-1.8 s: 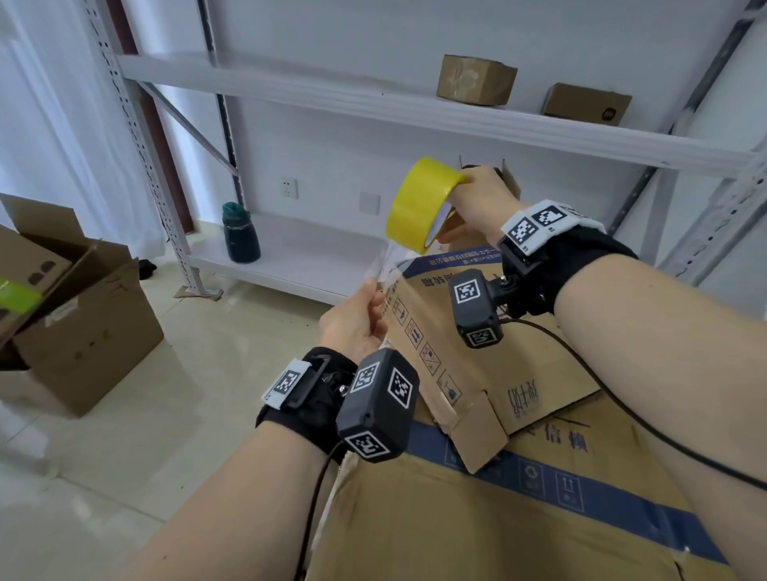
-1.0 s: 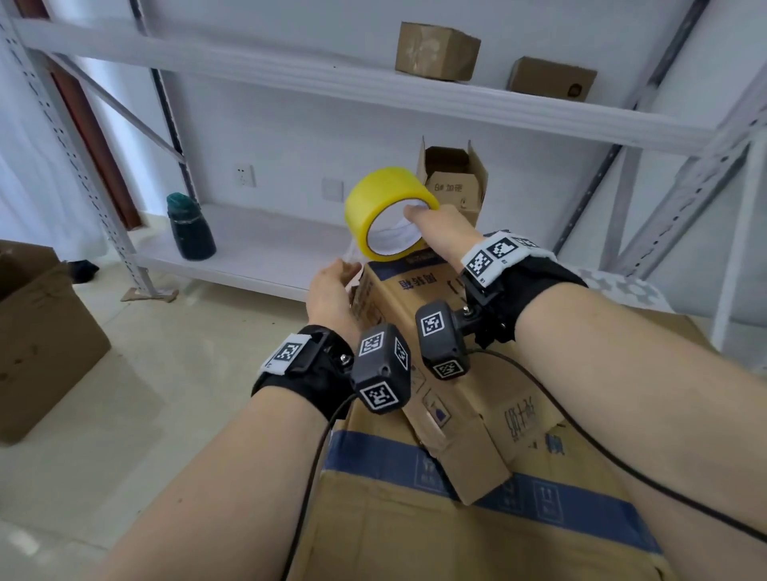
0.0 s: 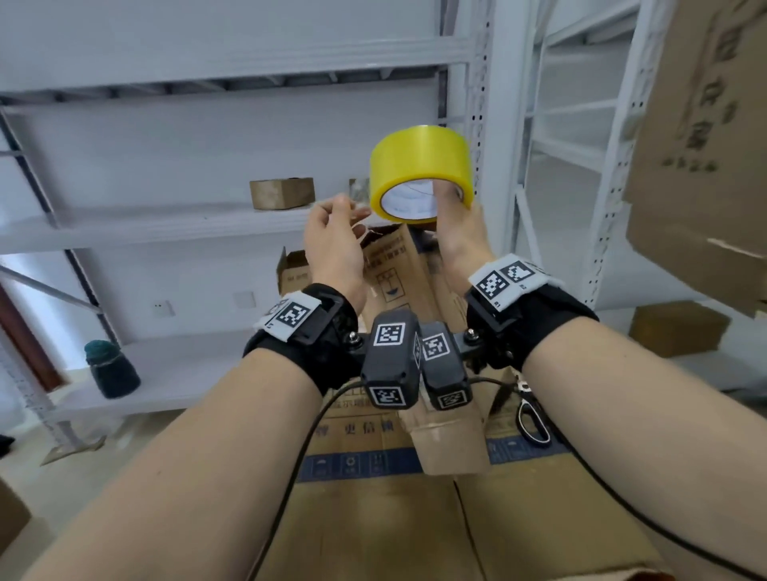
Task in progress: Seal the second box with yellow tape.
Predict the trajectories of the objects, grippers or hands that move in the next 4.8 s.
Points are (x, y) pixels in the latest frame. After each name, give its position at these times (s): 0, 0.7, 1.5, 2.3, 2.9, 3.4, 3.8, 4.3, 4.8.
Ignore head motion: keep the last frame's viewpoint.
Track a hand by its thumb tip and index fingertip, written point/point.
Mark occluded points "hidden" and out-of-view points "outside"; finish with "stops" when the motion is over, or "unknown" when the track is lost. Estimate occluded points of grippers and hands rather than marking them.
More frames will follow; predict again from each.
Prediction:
yellow tape roll: (421, 175) (458, 231) (400, 242) (387, 248) (370, 271) (361, 279) (365, 282) (375, 280) (378, 275)
cardboard box with blue print: (419, 335) (473, 347) (439, 343) (439, 343) (439, 343) (439, 343) (439, 343) (439, 343) (447, 345)
left hand: (340, 199)/(349, 209) (370, 256)/(388, 270) (347, 279)/(357, 282) (342, 299)/(349, 308) (339, 336)/(347, 339) (345, 346)/(352, 350) (360, 345)/(367, 352) (370, 360)/(353, 360) (423, 331)/(375, 300)
right hand: (434, 178)/(415, 202) (478, 231)/(458, 247) (421, 240)/(430, 256) (385, 236)/(392, 247) (369, 251)/(388, 269) (358, 257)/(393, 269) (359, 259)/(398, 272) (371, 257)/(408, 272) (373, 253)/(408, 268)

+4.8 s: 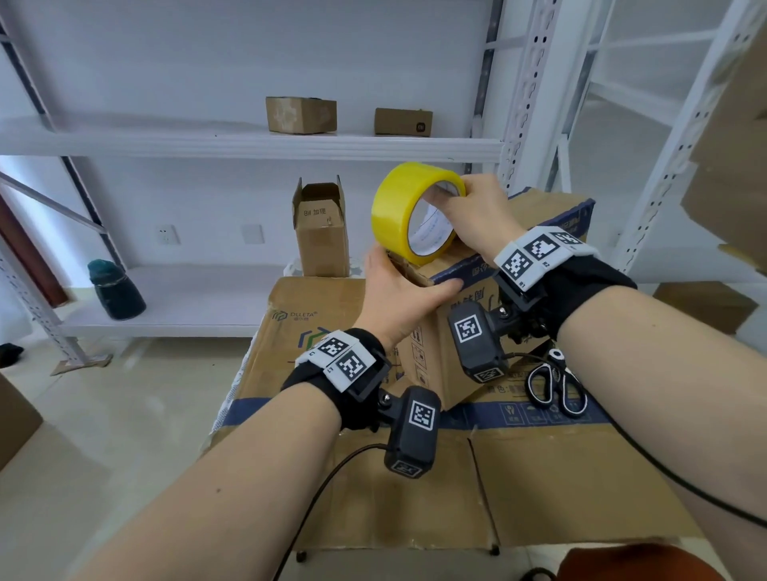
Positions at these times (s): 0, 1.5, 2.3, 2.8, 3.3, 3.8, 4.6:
yellow tape roll: (418, 212) (443, 185) (457, 187) (451, 198) (468, 189) (484, 195) (478, 196)
cardboard box with blue print: (485, 300) (460, 314) (462, 321) (461, 326) (455, 324) (452, 320) (453, 326)
left hand: (467, 280)/(411, 241) (427, 270)/(370, 202) (458, 274)/(427, 220) (437, 282)/(419, 232) (427, 276)/(399, 202) (414, 282)/(388, 204) (464, 280)/(436, 208)
right hand: (415, 185)/(456, 206) (460, 159)/(449, 156) (478, 161)/(463, 154) (466, 176)/(459, 176) (488, 164)/(469, 148) (497, 161)/(476, 141) (491, 179)/(484, 159)

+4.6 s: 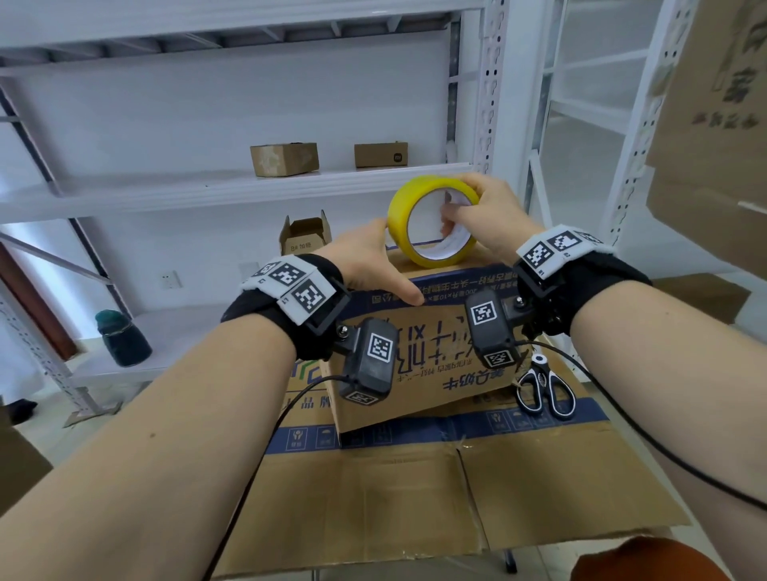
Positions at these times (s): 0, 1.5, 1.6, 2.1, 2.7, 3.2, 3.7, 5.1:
yellow tape roll: (433, 222) (463, 239) (468, 241) (475, 245) (476, 245) (516, 251) (525, 253) (521, 259)
cardboard box with blue print: (425, 341) (402, 349) (402, 351) (405, 352) (409, 355) (405, 352) (405, 354) (385, 345)
left hand: (424, 298)/(398, 235) (384, 311)/(367, 238) (383, 315)/(368, 240) (429, 324)/(415, 230) (439, 322)/(424, 232) (426, 326)/(425, 233) (425, 326)/(425, 231) (404, 319)/(414, 229)
right hand: (442, 206)/(434, 189) (456, 206)/(439, 193) (459, 211)/(440, 198) (471, 214)/(447, 203) (481, 216)/(468, 207) (519, 225)/(481, 212) (526, 224)/(498, 210) (526, 233)/(507, 217)

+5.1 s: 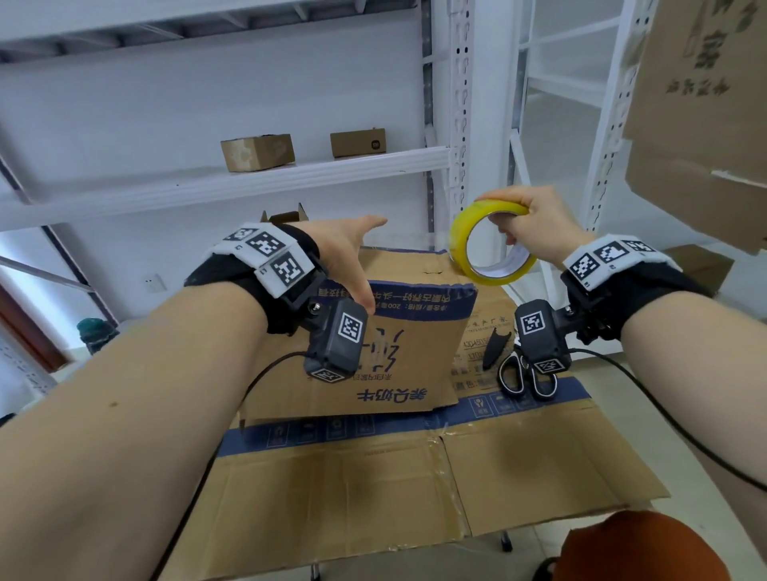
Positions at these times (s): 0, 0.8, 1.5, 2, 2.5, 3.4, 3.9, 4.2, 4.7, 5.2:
yellow tape roll: (493, 242) (472, 251) (488, 264) (486, 294) (482, 303) (465, 326) (453, 330) (449, 336) (475, 332) (475, 332)
cardboard box with blue print: (357, 338) (341, 341) (341, 340) (339, 341) (339, 340) (337, 333) (338, 335) (338, 337) (335, 339) (336, 343)
left hand: (373, 310)/(382, 217) (431, 319)/(417, 226) (414, 326)/(412, 236) (411, 326)/(410, 237) (414, 325)/(413, 243) (413, 312)/(420, 273) (348, 306)/(297, 297) (330, 309)/(265, 293) (329, 306)/(275, 288) (341, 314)/(254, 297)
right hand: (497, 215)/(476, 200) (476, 225)/(456, 209) (487, 238)/(462, 227) (481, 272)/(460, 256) (487, 284)/(459, 265) (439, 290)/(418, 268) (432, 281)/(419, 263) (440, 268)/(414, 267) (326, 289)/(312, 280) (415, 279)/(428, 303)

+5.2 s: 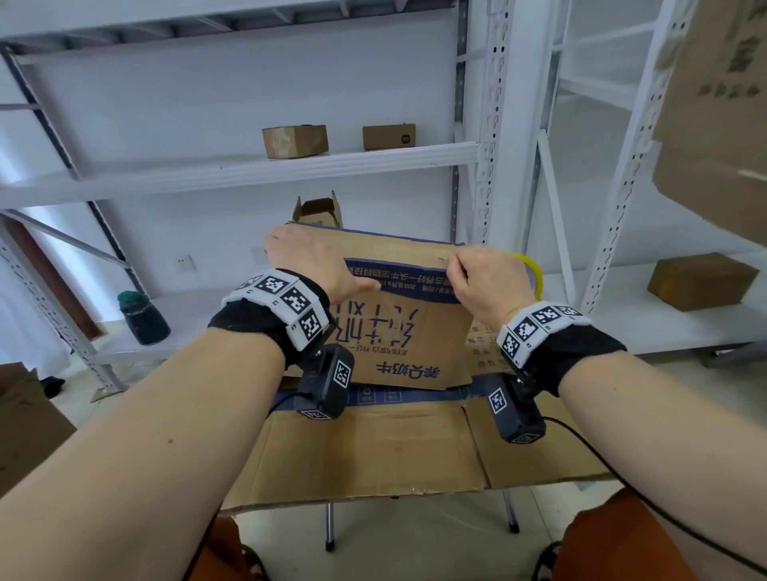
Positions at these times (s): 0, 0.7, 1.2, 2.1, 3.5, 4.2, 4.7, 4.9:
yellow tape roll: (525, 278) (525, 278) (525, 278) (536, 239) (399, 139) (368, 168) (307, 197) (308, 194)
cardboard box with blue print: (378, 308) (375, 303) (373, 304) (375, 297) (411, 268) (399, 280) (379, 287) (376, 288)
left hand: (384, 282)/(305, 263) (475, 311)/(454, 242) (496, 292)/(463, 252) (499, 280)/(477, 201) (415, 245)/(383, 176) (394, 256)/(361, 196) (321, 228)/(312, 201) (315, 226)/(310, 208)
right hand: (453, 253)/(463, 277) (493, 245)/(473, 239) (493, 233)/(476, 243) (531, 202)/(536, 228) (453, 82)/(458, 135) (402, 112)/(429, 149) (335, 132)/(367, 167) (338, 130)/(358, 166)

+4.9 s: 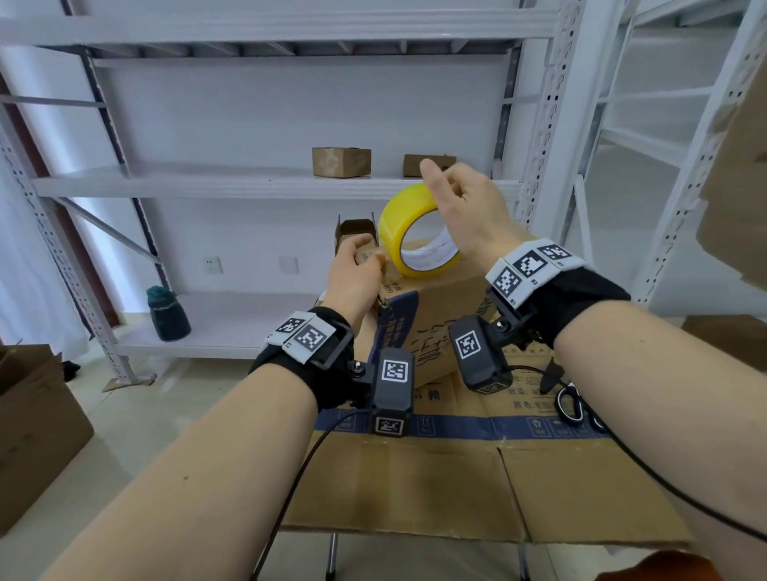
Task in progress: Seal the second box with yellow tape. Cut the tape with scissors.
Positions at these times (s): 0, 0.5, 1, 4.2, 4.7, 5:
yellow tape roll: (422, 230) (406, 230) (402, 231) (467, 211) (461, 210) (450, 210)
cardboard box with blue print: (429, 317) (418, 315) (414, 318) (498, 296) (490, 300) (478, 302)
black and white scissors: (576, 405) (576, 405) (576, 405) (566, 387) (577, 354) (561, 296)
left hand: (377, 250)/(373, 232) (398, 264)/(374, 238) (394, 262)/(371, 239) (444, 243)/(449, 178) (426, 240)/(446, 173) (428, 231)/(394, 181)
right hand: (423, 165)/(435, 200) (400, 184)/(398, 195) (381, 197)/(381, 205) (560, 398)/(582, 394) (566, 369)/(584, 375) (538, 295)/(566, 276)

